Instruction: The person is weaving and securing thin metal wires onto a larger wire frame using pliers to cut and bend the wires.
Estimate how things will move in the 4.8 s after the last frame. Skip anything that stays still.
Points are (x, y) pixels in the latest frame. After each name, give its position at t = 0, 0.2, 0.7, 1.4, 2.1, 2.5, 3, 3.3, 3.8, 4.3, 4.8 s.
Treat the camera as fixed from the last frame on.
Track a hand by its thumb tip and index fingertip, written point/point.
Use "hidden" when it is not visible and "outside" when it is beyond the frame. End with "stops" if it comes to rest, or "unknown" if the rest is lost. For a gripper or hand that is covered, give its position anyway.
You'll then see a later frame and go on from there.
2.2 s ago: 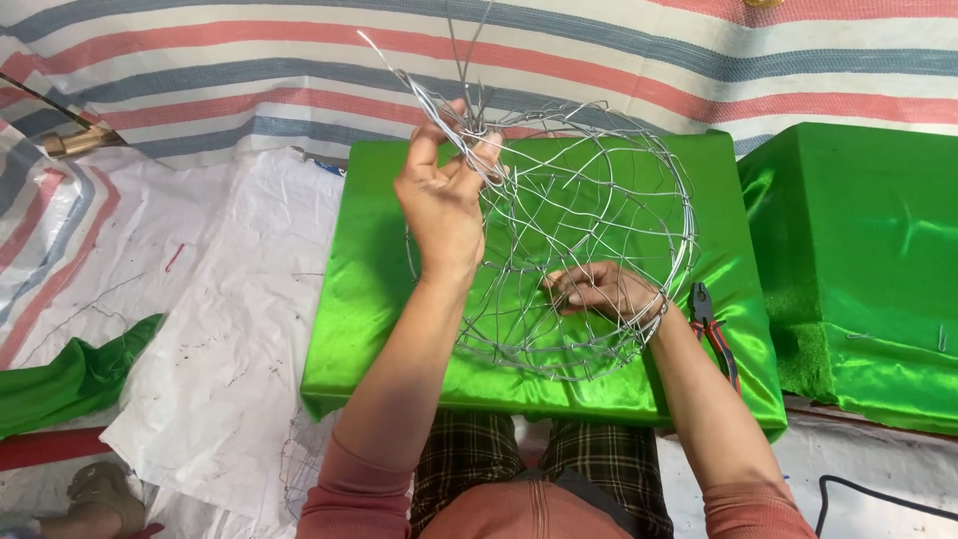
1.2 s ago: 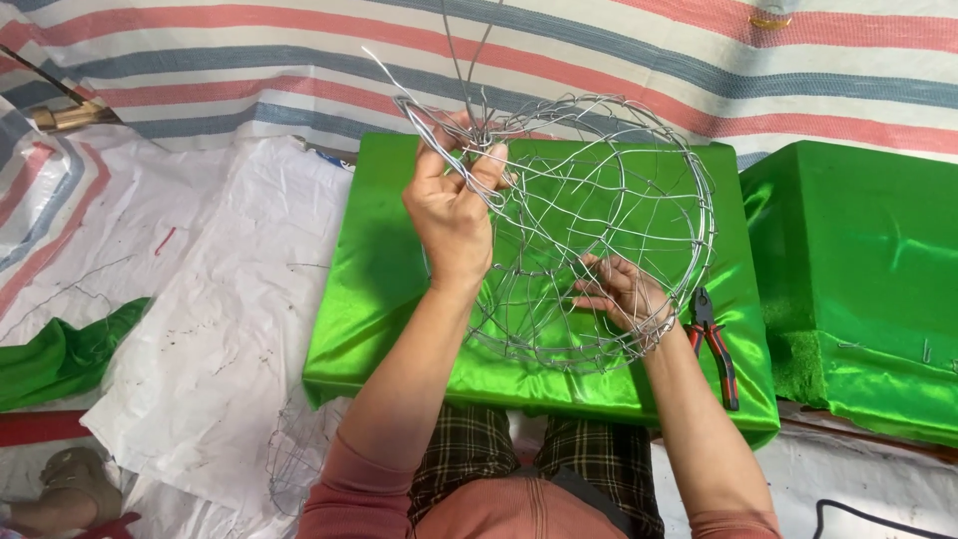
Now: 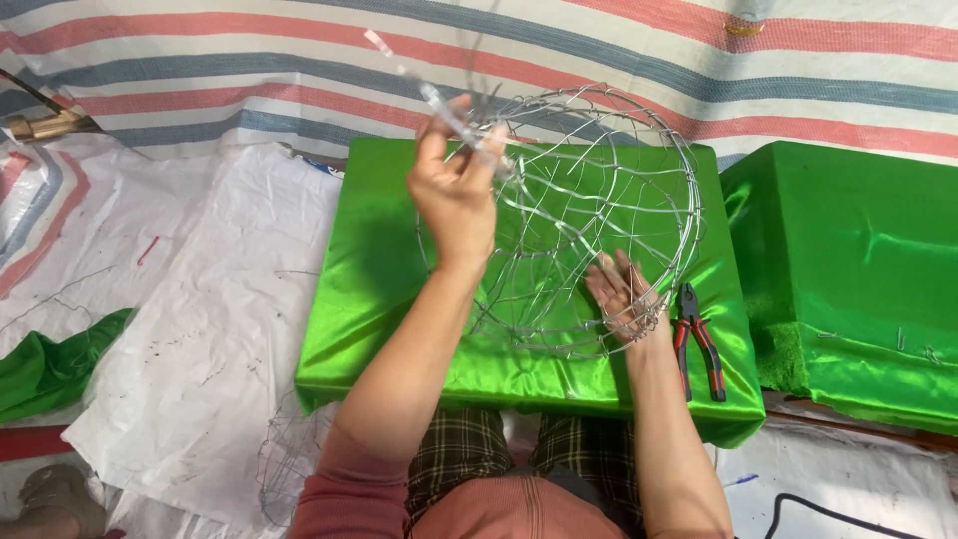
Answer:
round silver wire basket frame with hook: (572, 219) (552, 216) (553, 220) (553, 220) (553, 220) (541, 228) (551, 241) (552, 263) (552, 265) (558, 260) (561, 245)
left hand: (496, 134)/(466, 100) (535, 109)/(508, 68) (524, 132)/(498, 88) (442, 294)/(429, 262) (405, 283)/(423, 277) (412, 220)/(429, 205) (411, 259)/(406, 237) (447, 257)/(438, 242) (445, 253)/(439, 257) (429, 251)/(425, 238) (466, 308)/(480, 283)
right hand: (635, 266)/(620, 255) (673, 303)/(652, 285) (676, 322)/(684, 297) (647, 337)/(666, 306) (690, 273)/(697, 248) (652, 269)/(653, 246) (683, 262)/(678, 235) (659, 298)/(662, 275) (639, 292)/(642, 289) (672, 280)/(671, 265) (672, 267)/(684, 240)

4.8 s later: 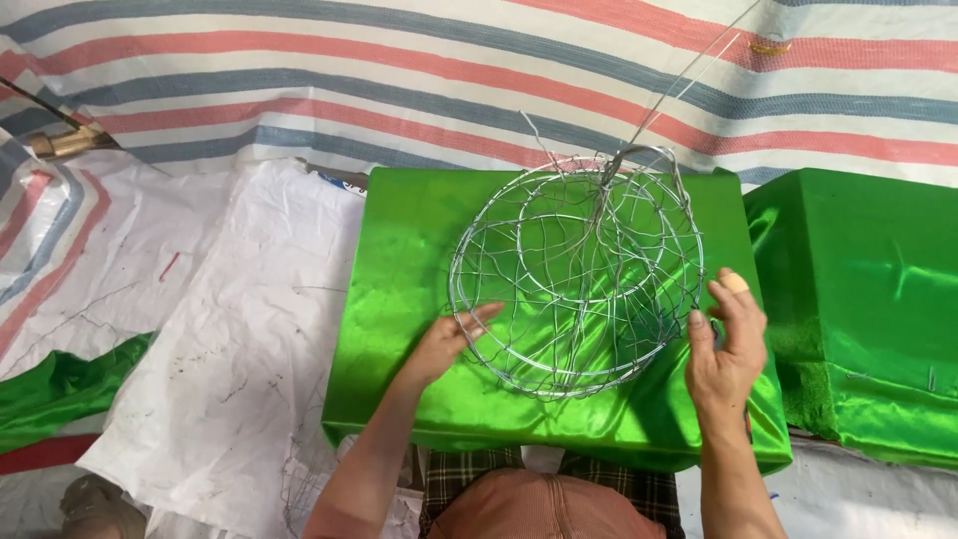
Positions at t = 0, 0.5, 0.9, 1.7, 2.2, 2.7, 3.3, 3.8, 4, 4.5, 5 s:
left hand: (479, 334)/(492, 307) (519, 294)/(533, 287) (536, 307)/(538, 304) (527, 256)/(518, 264) (522, 262)/(528, 277) (503, 278)/(521, 238) (519, 265)/(523, 274) (518, 269)/(528, 263) (517, 273)/(518, 254) (498, 299)/(539, 273) (504, 310)/(528, 282)
right hand: (697, 308)/(710, 280) (670, 321)/(688, 290) (671, 322)/(684, 292) (667, 321)/(678, 290) (668, 318)/(674, 289) (671, 317)/(675, 291) (665, 315)/(668, 293) (666, 315)/(670, 294) (664, 316)/(668, 294) (666, 315)/(660, 304) (687, 302)/(674, 295)

